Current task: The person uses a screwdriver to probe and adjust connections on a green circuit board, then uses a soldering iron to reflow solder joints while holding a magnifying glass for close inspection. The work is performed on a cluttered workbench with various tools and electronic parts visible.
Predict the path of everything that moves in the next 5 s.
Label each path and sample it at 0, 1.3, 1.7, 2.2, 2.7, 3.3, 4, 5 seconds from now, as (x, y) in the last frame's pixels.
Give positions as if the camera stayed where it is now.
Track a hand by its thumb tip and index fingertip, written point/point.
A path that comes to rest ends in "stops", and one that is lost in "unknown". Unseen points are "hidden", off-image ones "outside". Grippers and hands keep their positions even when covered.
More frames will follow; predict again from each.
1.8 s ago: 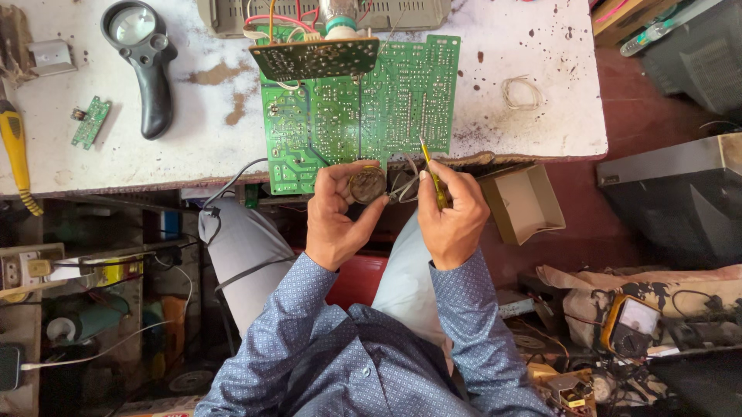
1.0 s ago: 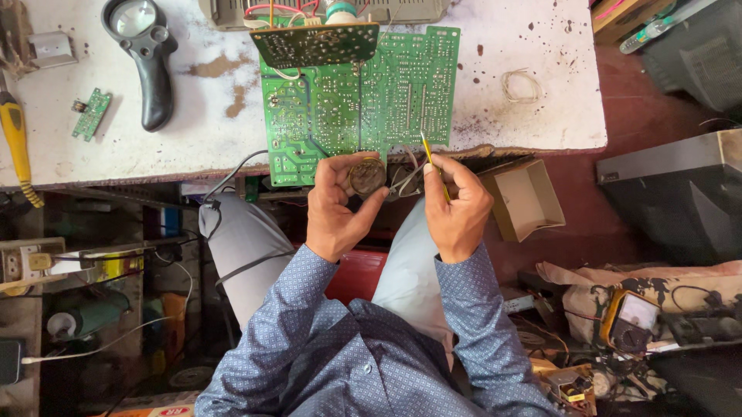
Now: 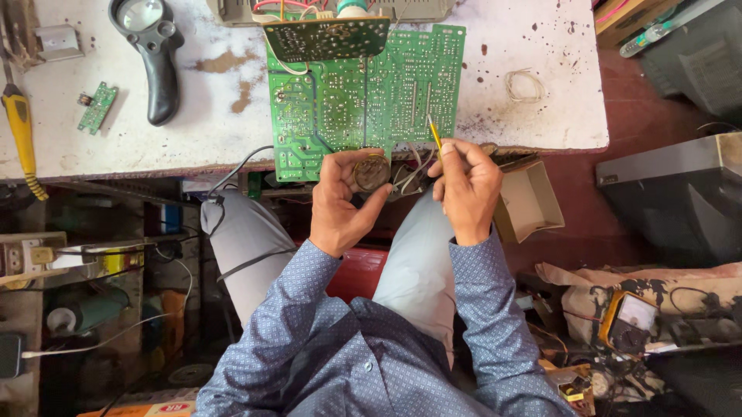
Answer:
small round flux tin: (371, 173) (211, 130) stops
yellow screwdriver: (442, 149) hidden (504, 36) stops
yellow corded soldering iron: (17, 112) (17, 112) (16, 148) (281, 237) (566, 188) (566, 196) (328, 166) (442, 162)
left hand: (387, 187)/(363, 154) (109, 152)/(66, 151) (42, 188)/(31, 200) (334, 316)/(291, 301) (342, 300)/(338, 293) (314, 258)/(313, 247) (343, 283)/(339, 282) (208, 184)/(203, 179)
right hand: (446, 147)/(438, 144) (514, 106)/(513, 101) (358, 178)/(355, 176) (282, 261)/(279, 239) (592, 195)/(567, 185) (580, 197)/(565, 201) (335, 158)/(325, 147) (454, 145)/(449, 167)

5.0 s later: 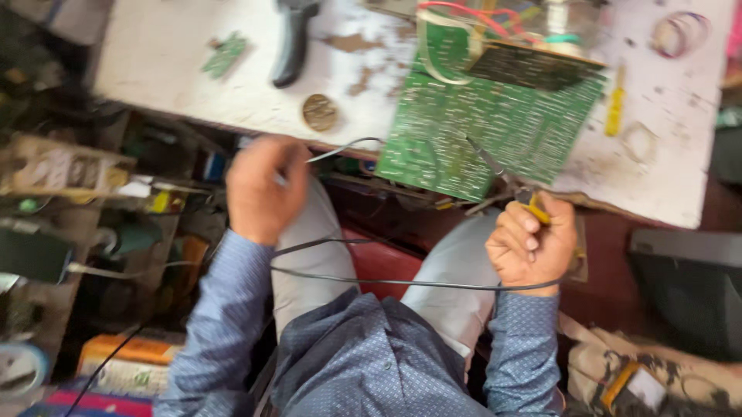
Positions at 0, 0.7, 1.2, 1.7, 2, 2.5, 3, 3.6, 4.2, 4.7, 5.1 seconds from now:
yellow corded soldering iron: (533, 206) (634, 263) (623, 254) (615, 252) (591, 221) (584, 208) stops
black magnifying glass: (297, 16) (275, 14) (453, 197) (530, 176) stops
left hand: (298, 158)/(297, 151) (292, 51)/(276, 42) (445, 223)/(431, 215) (522, 203)/(494, 186) (523, 205)/(489, 193) stops
right hand: (549, 193)/(538, 213) (651, 268)/(631, 261) (632, 263)/(623, 256) (627, 259)/(619, 258) (606, 225)/(591, 227) (597, 209)/(585, 212) stops

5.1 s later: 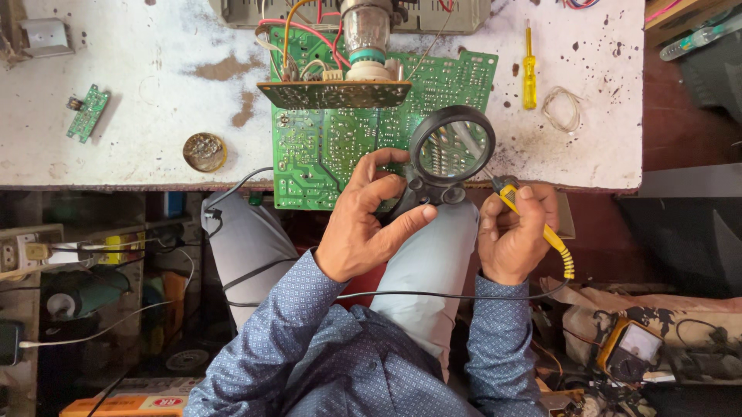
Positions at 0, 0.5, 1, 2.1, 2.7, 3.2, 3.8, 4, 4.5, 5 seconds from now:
yellow corded soldering iron: (510, 196) (507, 198) (508, 197) (524, 215) (502, 197) (496, 202) (501, 199) (498, 200) stops
right hand: (530, 191)/(521, 196) (527, 194)/(519, 198) (527, 192)/(519, 196) (545, 218)/(536, 220) (523, 192)/(514, 195) (515, 201)/(508, 204) (518, 195)/(511, 200) (517, 197)/(510, 202) stops

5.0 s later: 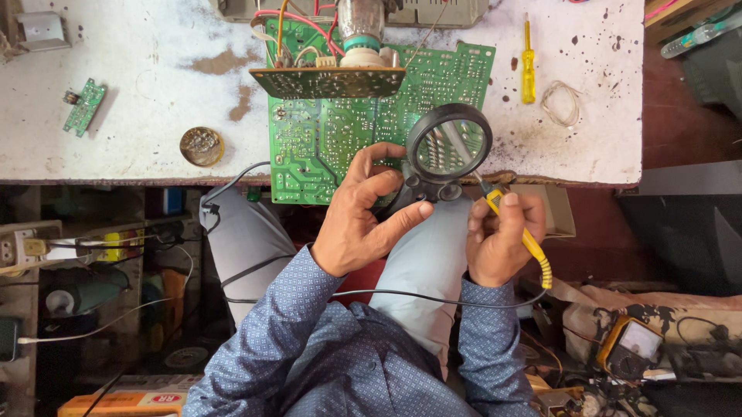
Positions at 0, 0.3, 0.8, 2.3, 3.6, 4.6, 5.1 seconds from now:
yellow corded soldering iron: (496, 200) (497, 205) (496, 202) (500, 200) (526, 216) (500, 211) (515, 199)
right hand: (514, 198)/(506, 203) (514, 202)/(507, 209) (514, 197)/(505, 205) (518, 197)/(509, 204) (549, 217)/(536, 218) (521, 208)/(512, 213) (534, 196)/(526, 202)

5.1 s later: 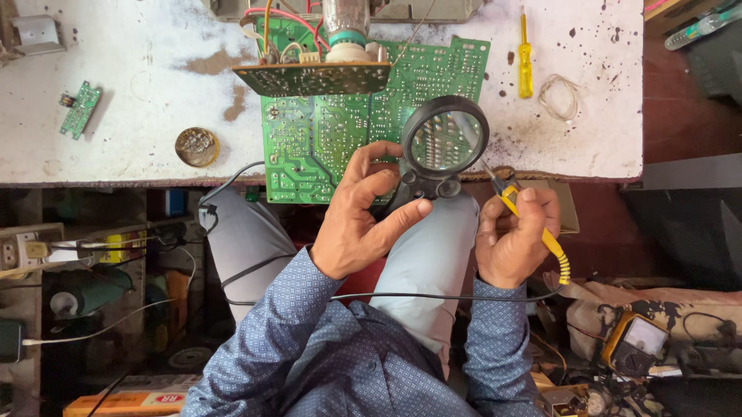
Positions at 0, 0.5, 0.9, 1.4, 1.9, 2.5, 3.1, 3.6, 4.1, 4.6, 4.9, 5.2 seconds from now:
yellow corded soldering iron: (512, 197) (504, 191) (503, 188) (504, 193) (501, 191) (500, 192) (533, 202) (574, 208) (566, 205) (548, 223) (510, 208) (506, 204)
left hand: (426, 212)/(397, 200) (426, 212)/(394, 202) (426, 212)/(396, 202) (425, 212)/(400, 196) (425, 213)/(404, 194) (424, 213)/(407, 192) (425, 210)/(393, 199) (430, 202)/(399, 188) (431, 203)/(396, 192) (426, 214)/(416, 188) stops
right hand: (531, 193)/(523, 200) (525, 187)/(518, 194) (522, 184)/(516, 192) (524, 189)/(517, 194) (521, 187)/(515, 194) (521, 188)/(514, 194) (559, 199)/(548, 204) (590, 208)/(587, 216) (579, 203)/(576, 208) (570, 219)/(565, 225) (531, 204)/(522, 208) (527, 199)/(520, 205)

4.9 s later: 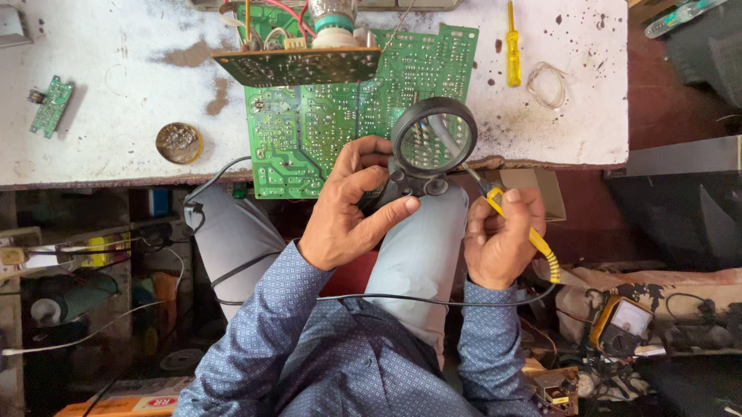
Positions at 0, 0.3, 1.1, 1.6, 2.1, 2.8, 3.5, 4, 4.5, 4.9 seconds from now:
yellow corded soldering iron: (496, 199) (492, 195) (503, 199) (593, 224) (610, 314) (560, 319) (538, 343) (247, 177) (283, 171) (494, 185)
black magnifying glass: (420, 177) (420, 178) (419, 180) (408, 165) (343, 162) (377, 166) (362, 282) (346, 266) (327, 271) (320, 245)
left hand: (415, 209)/(398, 189) (416, 211)/(401, 186) (414, 212)/(404, 184) (412, 196)/(399, 172) (349, 192)/(329, 198) (378, 197)/(372, 178) (354, 297)/(341, 297) (344, 285)/(337, 288) (328, 288)/(321, 285) (320, 268)/(294, 265)
right hand: (517, 195)/(508, 198) (513, 189)/(506, 196) (523, 197)/(513, 200) (617, 234)/(603, 229) (614, 308)/(615, 309) (573, 308)/(569, 304) (548, 329)/(523, 303) (222, 169)/(227, 159) (294, 165)/(294, 162) (511, 179)/(503, 182)

